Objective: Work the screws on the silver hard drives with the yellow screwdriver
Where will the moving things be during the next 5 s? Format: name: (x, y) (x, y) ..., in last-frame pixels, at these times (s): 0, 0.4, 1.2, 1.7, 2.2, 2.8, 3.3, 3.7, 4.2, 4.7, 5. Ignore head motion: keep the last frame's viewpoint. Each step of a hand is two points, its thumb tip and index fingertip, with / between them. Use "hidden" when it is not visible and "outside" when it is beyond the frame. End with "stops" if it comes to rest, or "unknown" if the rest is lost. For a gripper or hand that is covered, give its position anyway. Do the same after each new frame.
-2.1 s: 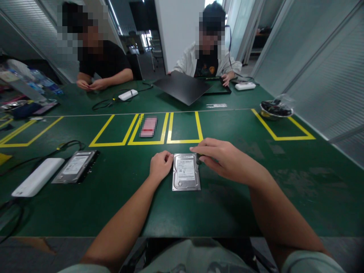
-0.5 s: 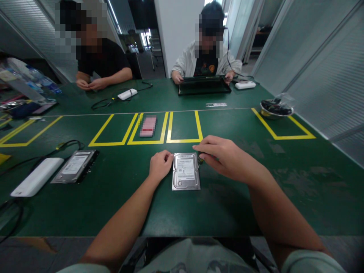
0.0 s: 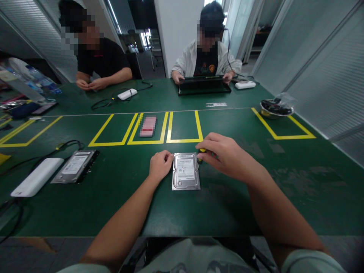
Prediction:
yellow and black screwdriver: (201, 155) (200, 155) (200, 156) (200, 155) (200, 156) (200, 156) (211, 151) (214, 145) (207, 147) (209, 153) (210, 155)
right hand: (201, 155)/(197, 153) (203, 156)/(197, 152) (203, 158)/(199, 157) (200, 156)/(200, 154) (201, 158)/(199, 155) (200, 159)/(198, 155) (213, 153)/(208, 146) (213, 148)/(212, 146) (210, 148)/(209, 147) (215, 157)/(216, 156) (215, 159)/(217, 158)

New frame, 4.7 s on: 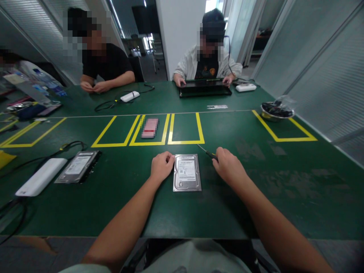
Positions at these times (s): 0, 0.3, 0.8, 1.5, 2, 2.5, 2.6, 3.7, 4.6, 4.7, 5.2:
left hand: (173, 157)/(172, 161) (173, 157)/(172, 161) (173, 157)/(172, 161) (173, 157)/(172, 161) (173, 156)/(172, 161) (173, 156)/(172, 160) (173, 156)/(172, 160) (95, 167)/(91, 164) (93, 169)/(95, 164) (94, 168)/(95, 164) (100, 165)/(95, 166)
right hand: (216, 159)/(217, 158) (216, 161)/(218, 160) (221, 156)/(223, 159) (196, 183)/(195, 167) (189, 193)/(185, 178) stops

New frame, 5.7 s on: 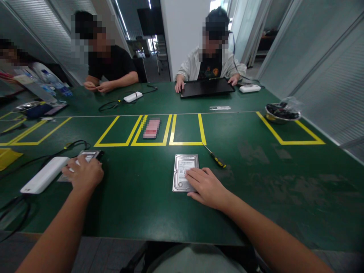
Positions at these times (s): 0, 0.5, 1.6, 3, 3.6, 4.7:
left hand: (101, 163)/(96, 163) (133, 152)/(134, 155) (168, 160)/(169, 159) (171, 172)/(173, 172) (171, 184)/(173, 185) (173, 188)/(176, 188)

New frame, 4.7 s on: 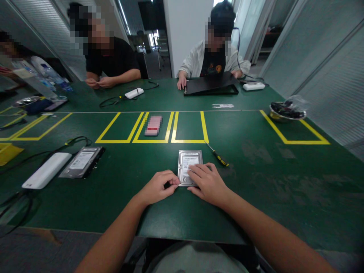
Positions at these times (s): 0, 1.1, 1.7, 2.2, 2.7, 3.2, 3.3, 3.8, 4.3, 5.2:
yellow and black screwdriver: (219, 157) (219, 157) (219, 157) (219, 157) (219, 157) (219, 157) (219, 157) (217, 155) (218, 156) (223, 145)

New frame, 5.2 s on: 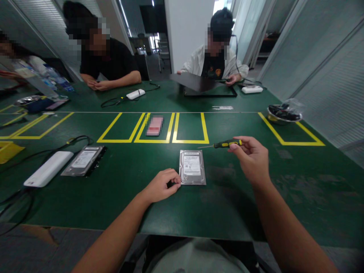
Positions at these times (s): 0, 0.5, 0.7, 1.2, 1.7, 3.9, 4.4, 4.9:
yellow and black screwdriver: (224, 144) (198, 167) (191, 168) (184, 168) (183, 168) (178, 172) stops
right hand: (231, 145)/(233, 139) (201, 169)/(196, 159) (192, 171)/(187, 163) (183, 170)/(180, 164) (181, 172)/(179, 164) (182, 171)/(172, 170) (180, 172)/(175, 169) (179, 173)/(175, 171)

